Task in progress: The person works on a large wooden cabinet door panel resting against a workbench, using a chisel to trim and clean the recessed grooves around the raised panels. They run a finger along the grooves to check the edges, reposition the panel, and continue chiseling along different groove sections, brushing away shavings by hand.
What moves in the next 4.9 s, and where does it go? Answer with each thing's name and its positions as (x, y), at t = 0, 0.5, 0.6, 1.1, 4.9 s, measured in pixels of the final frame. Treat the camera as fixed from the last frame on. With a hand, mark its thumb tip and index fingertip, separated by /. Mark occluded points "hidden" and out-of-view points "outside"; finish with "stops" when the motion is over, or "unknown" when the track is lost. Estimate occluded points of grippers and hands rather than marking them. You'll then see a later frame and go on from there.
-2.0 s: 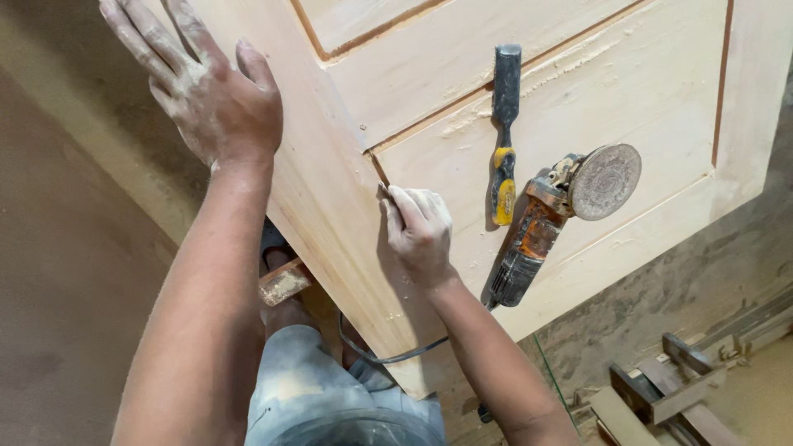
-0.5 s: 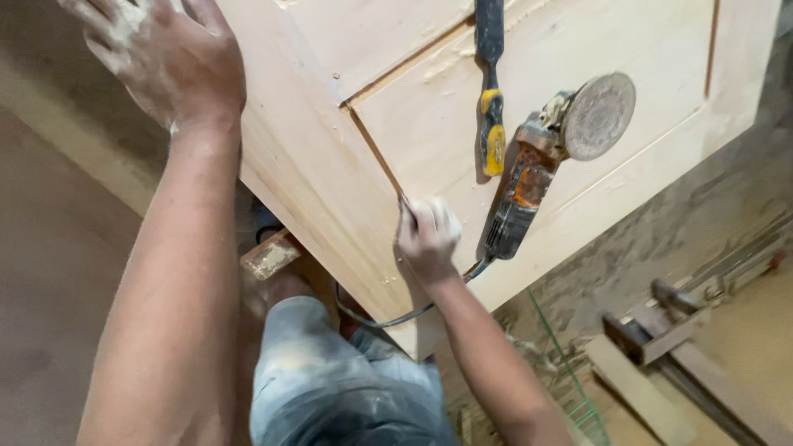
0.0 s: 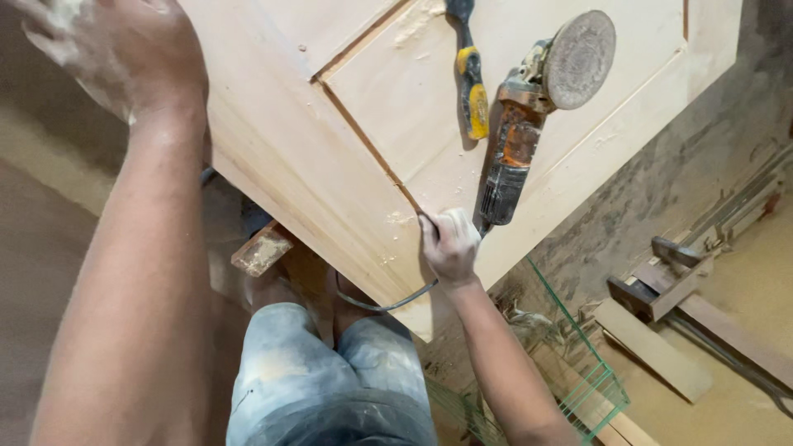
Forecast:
orange and black angle grinder with sanding disc: (525, 111) (534, 124) (530, 119) (492, 123) hidden
folded piece of brown sandpaper: (428, 222) hidden hidden hidden (420, 51)
right hand: (420, 208)/(428, 212) (498, 189)/(502, 202) (487, 175)/(504, 182) (432, 177)/(470, 144) (412, 84)/(416, 94)

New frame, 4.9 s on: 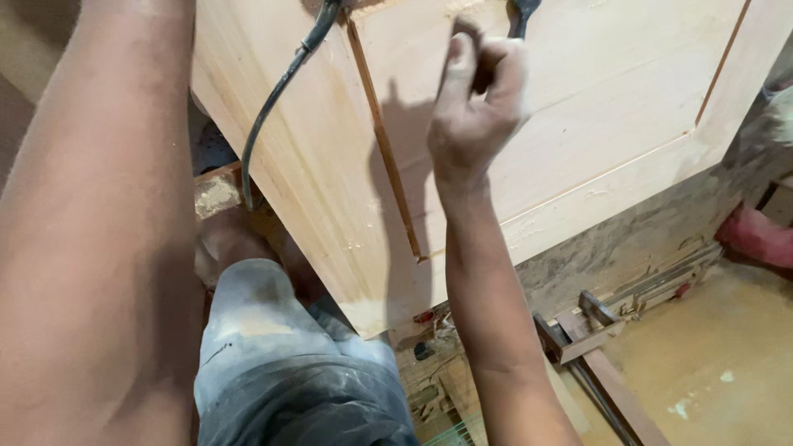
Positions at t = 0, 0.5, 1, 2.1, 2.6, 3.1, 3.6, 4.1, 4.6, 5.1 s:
chisel with yellow and black handle: (518, 25) (517, 38) (468, 188) (415, 239) (418, 235) (420, 240) (415, 230) stops
folded piece of brown sandpaper: (467, 32) (535, 80) (535, 91) stops
right hand: (445, 65)/(445, 78) (504, 93)/(554, 70) (464, 232)/(457, 207) (415, 284)/(435, 259) (426, 274)/(438, 250) (425, 269)/(438, 248) (416, 269)/(432, 246) (420, 266)/(435, 244) (418, 262)/(434, 239) (410, 262)/(430, 238)

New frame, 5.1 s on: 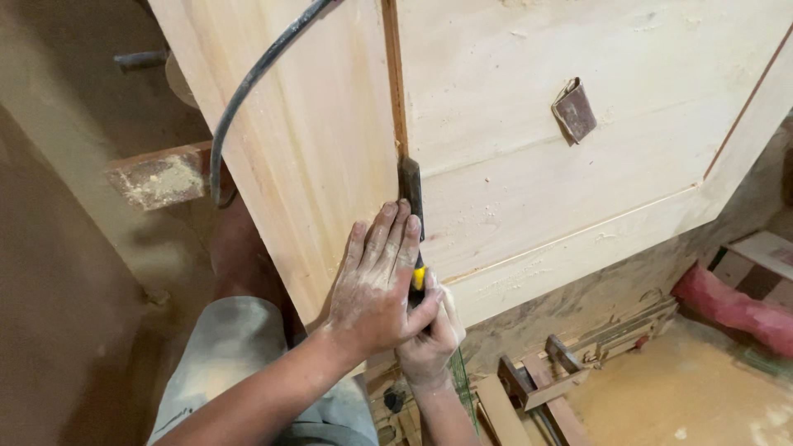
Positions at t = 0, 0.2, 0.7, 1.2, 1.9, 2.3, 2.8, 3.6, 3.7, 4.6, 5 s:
chisel with yellow and black handle: (418, 250) (416, 238) (415, 228) (412, 224) (408, 213) (407, 212) (406, 184) (416, 225) (416, 242) (417, 220) (418, 232)
left hand: (435, 288)/(406, 213) (434, 285)/(404, 206) (441, 275)/(407, 191) (440, 275)/(408, 192) (441, 255)/(407, 170) (441, 257)/(408, 166) (449, 232)/(406, 139) (433, 280)/(398, 203) (434, 285)/(401, 207) (439, 262)/(402, 179) (441, 275)/(405, 192)
right hand: (402, 293)/(428, 267) (402, 290)/(430, 262) (404, 276)/(431, 249) (403, 278)/(430, 250) (403, 259)/(430, 232) (395, 261)/(428, 230) (392, 246)/(420, 217) (406, 286)/(424, 261) (403, 285)/(426, 258) (398, 270)/(424, 240) (404, 274)/(426, 247)

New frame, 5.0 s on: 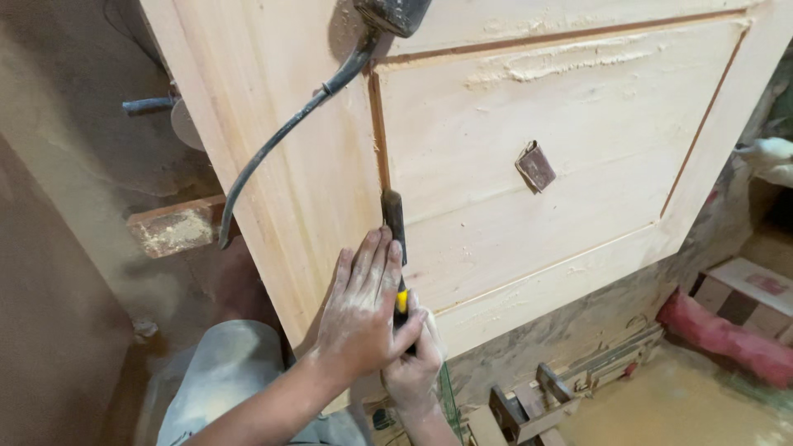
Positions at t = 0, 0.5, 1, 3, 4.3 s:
chisel with yellow and black handle: (400, 275) (401, 248) (400, 247) (611, 200) (611, 200)
folded piece of brown sandpaper: (535, 167) (535, 167) (535, 167) (413, 256) (393, 244)
left hand: (424, 310)/(390, 235) (421, 293)/(386, 221) (419, 291)/(384, 217) unknown
right hand: (391, 309)/(411, 283) (390, 310)/(406, 280) (396, 301)/(405, 278) (402, 255)/(408, 250) (389, 239)/(393, 257)

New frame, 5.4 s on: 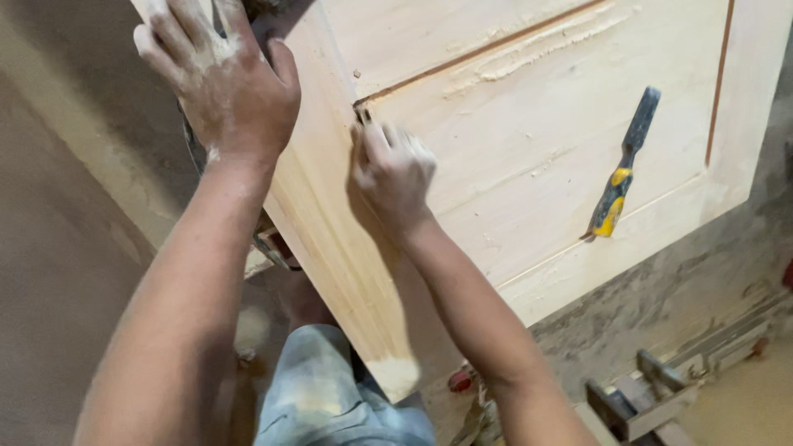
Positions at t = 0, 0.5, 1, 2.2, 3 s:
folded piece of brown sandpaper: (362, 115) (391, 194) (416, 246) (367, 154) (397, 226)
left hand: (266, 49)/outside (260, 56)/outside (251, 57)/outside (242, 47)/outside (232, 48)/outside
right hand: (366, 149)/(375, 166) (386, 200)/(394, 214) (411, 233)/(417, 251) (366, 169)/(376, 171) (400, 231)/(396, 221)

